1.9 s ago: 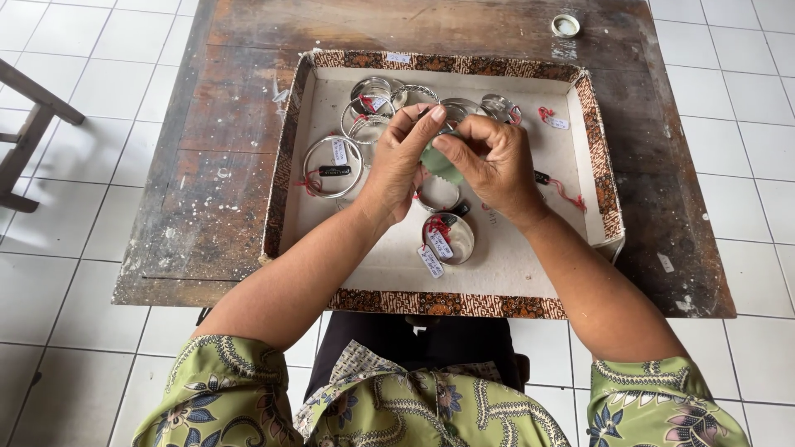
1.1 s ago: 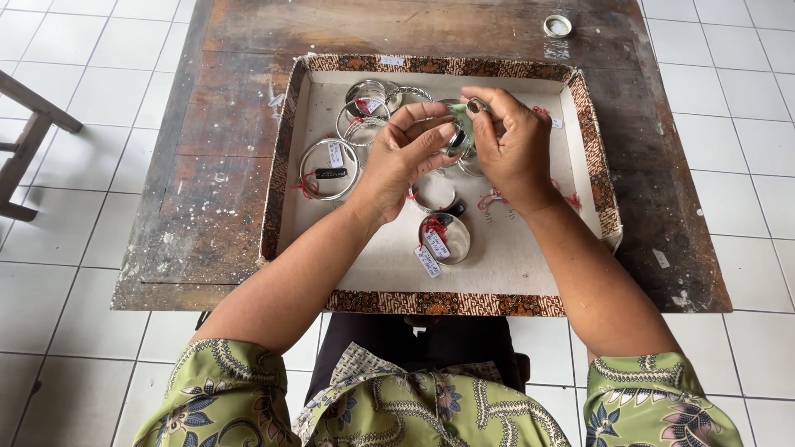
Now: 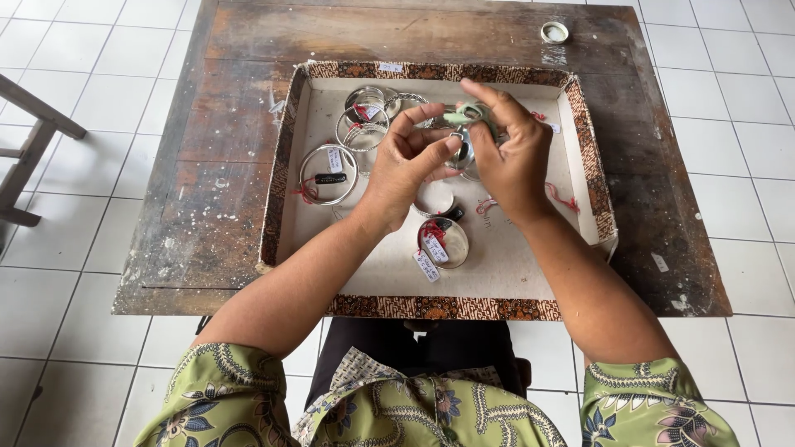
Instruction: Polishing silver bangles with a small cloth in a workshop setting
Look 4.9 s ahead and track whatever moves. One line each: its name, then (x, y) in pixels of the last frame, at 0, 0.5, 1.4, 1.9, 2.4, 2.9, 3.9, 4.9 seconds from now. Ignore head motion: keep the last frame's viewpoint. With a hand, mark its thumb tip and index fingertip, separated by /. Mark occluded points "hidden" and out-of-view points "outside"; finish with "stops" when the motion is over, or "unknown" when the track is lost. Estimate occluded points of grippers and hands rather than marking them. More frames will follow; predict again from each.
silver cuff bangle with dark stone: (462, 135) (456, 150) (465, 131) (463, 133) (465, 137) (462, 130) (456, 124) (464, 135)
small green polishing cloth: (467, 117) (465, 128) (460, 115) (461, 119) (467, 120) (455, 114) (448, 130) (456, 121)
left hand: (454, 143)/(442, 110) (443, 130)/(447, 115) (471, 157)/(432, 86) (470, 159)/(442, 96) (462, 152)/(447, 105) (468, 158)/(440, 95) (462, 157)/(444, 90) (460, 154)/(439, 101)
right hand: (476, 117)/(466, 85) (472, 120)/(469, 115) (460, 116)/(467, 106) (465, 119)/(461, 105) (472, 113)/(471, 114) (464, 117)/(457, 102) (441, 123)/(441, 134) (467, 122)/(460, 108)

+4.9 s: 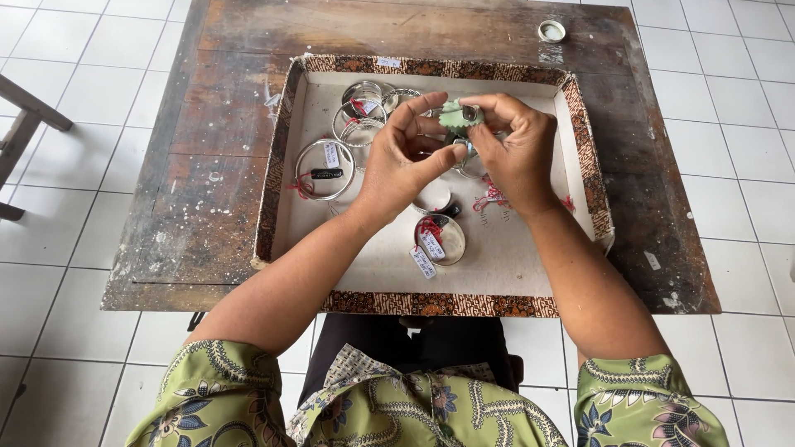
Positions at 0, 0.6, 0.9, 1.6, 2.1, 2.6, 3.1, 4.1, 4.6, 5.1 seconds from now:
small green polishing cloth: (456, 118) (449, 120) (448, 120) (446, 126) (435, 143) (437, 141) (444, 124) (449, 127) (435, 146) (438, 138)
left hand: (459, 151)/(438, 97) (445, 134)/(431, 91) (453, 142)/(436, 97) (465, 163)/(435, 77) (445, 164)/(452, 88) (460, 165)/(456, 88) (457, 152)/(438, 99) (461, 165)/(440, 83) (445, 176)/(462, 102) (454, 166)/(446, 82)
right hand: (467, 119)/(460, 105) (464, 114)/(448, 91) (453, 117)/(449, 96) (455, 116)/(458, 114) (437, 142)/(425, 137) (434, 135)/(440, 144) (457, 114)/(454, 115) (454, 115)/(458, 129) (434, 145)/(424, 148) (428, 123)/(438, 136)

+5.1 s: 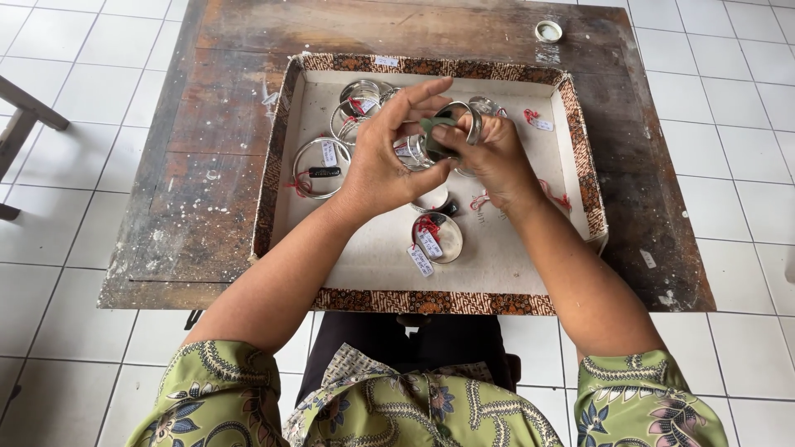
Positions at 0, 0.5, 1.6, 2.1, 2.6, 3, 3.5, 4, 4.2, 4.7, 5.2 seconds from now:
silver cuff bangle with dark stone: (452, 132) (453, 132) (447, 151) (454, 145) (453, 135) (455, 144) (446, 150) (460, 127) (462, 128) (459, 143) (450, 140)
small green polishing cloth: (437, 135) (440, 122) (445, 126) (453, 120) (448, 123) (450, 120) (457, 126) (448, 121) (451, 127) (441, 145) (432, 136)
left hand: (453, 162)/(446, 78) (456, 154)/(439, 94) (442, 141)/(442, 107) (440, 144)/(446, 108) (452, 149)/(432, 94) (449, 135)/(433, 97) (436, 128)/(437, 106) (462, 157)/(430, 74) (463, 166)/(438, 72) (454, 168)/(465, 101) (453, 171)/(464, 95)
right hand: (427, 120)/(437, 133) (444, 115)/(447, 114) (455, 123)/(445, 113) (472, 125)/(455, 97) (455, 119)/(448, 101) (458, 116)/(448, 101) (460, 120)/(457, 118) (458, 114)/(461, 108) (461, 117)/(468, 114) (436, 146)/(428, 136) (428, 141)/(426, 148)

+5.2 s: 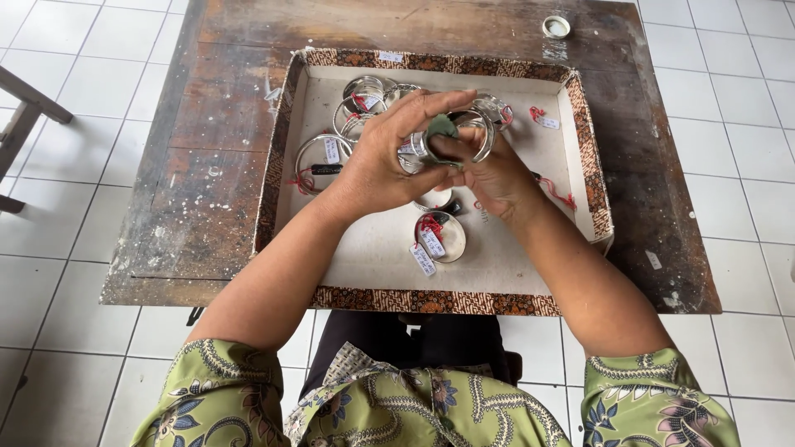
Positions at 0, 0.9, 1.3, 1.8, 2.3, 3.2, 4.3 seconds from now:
silver cuff bangle with dark stone: (457, 138) (462, 143) (461, 124) (433, 98) (445, 117) (459, 128) (456, 129)
small green polishing cloth: (439, 133) (456, 125) (480, 118) (470, 112) (456, 124) (443, 125) (438, 126)
left hand: (460, 169)/(473, 93) (459, 141)/(454, 99) (472, 157)/(453, 105) (413, 101)/(414, 82) (427, 114)/(437, 101) (470, 147)/(458, 116) (467, 141)/(457, 132)
right hand: (434, 139)/(431, 145) (479, 126)/(458, 97) (492, 111)/(476, 100) (465, 111)/(460, 102) (455, 124)/(448, 108) (468, 116)/(460, 110) (471, 118)/(459, 119)

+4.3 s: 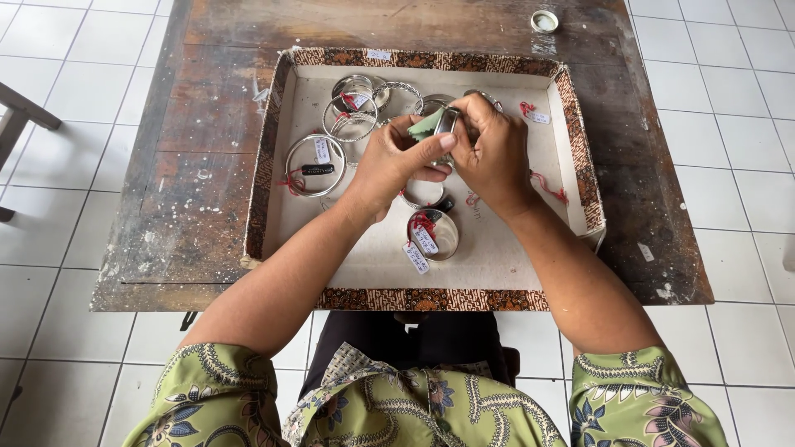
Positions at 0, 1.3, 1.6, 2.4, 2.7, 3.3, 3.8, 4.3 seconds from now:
silver cuff bangle with dark stone: (445, 127) (447, 131) (448, 130) (427, 102) (450, 128) (448, 132) stops
small green polishing cloth: (427, 124) (431, 145) (441, 131) (403, 118) (431, 124) stops
left hand: (456, 139)/(446, 130) (462, 170)/(445, 93) (462, 166)/(441, 105) (432, 124)/(423, 86) (464, 168)/(439, 88) (460, 154)/(441, 123) (461, 154)/(437, 116) (463, 166)/(440, 104)
right hand: (460, 115)/(448, 116) (429, 132)/(432, 99) (443, 128)/(439, 105) (429, 126)/(416, 116) (425, 133)/(439, 120) (440, 116)/(436, 110) (447, 111)/(454, 103) (436, 118)/(454, 109)

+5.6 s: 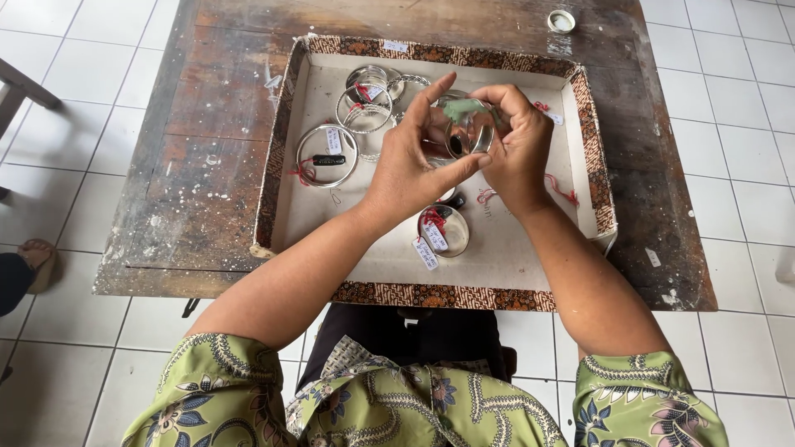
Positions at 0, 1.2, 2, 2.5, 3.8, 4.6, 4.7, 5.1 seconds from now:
silver cuff bangle with dark stone: (468, 132) (429, 99) (431, 109) (428, 116) (447, 118) (455, 99) (459, 97) (447, 98)
small green polishing cloth: (463, 109) (450, 127) (446, 123) (445, 137) (471, 106) (504, 84) (508, 82) (489, 99)
left hand: (484, 159)/(451, 75) (423, 86)/(426, 63) (441, 110)/(437, 86) (414, 90)/(425, 88) (431, 99)/(428, 101) (421, 93)/(441, 96) (425, 101)/(442, 97) (422, 85)/(440, 93)
right hand: (471, 118)/(471, 102) (451, 130)/(454, 118) (447, 124)/(464, 137) (443, 140)/(444, 122) (469, 114)/(467, 116) (496, 95)/(482, 101) (502, 94)/(485, 99) (478, 110)/(477, 106)

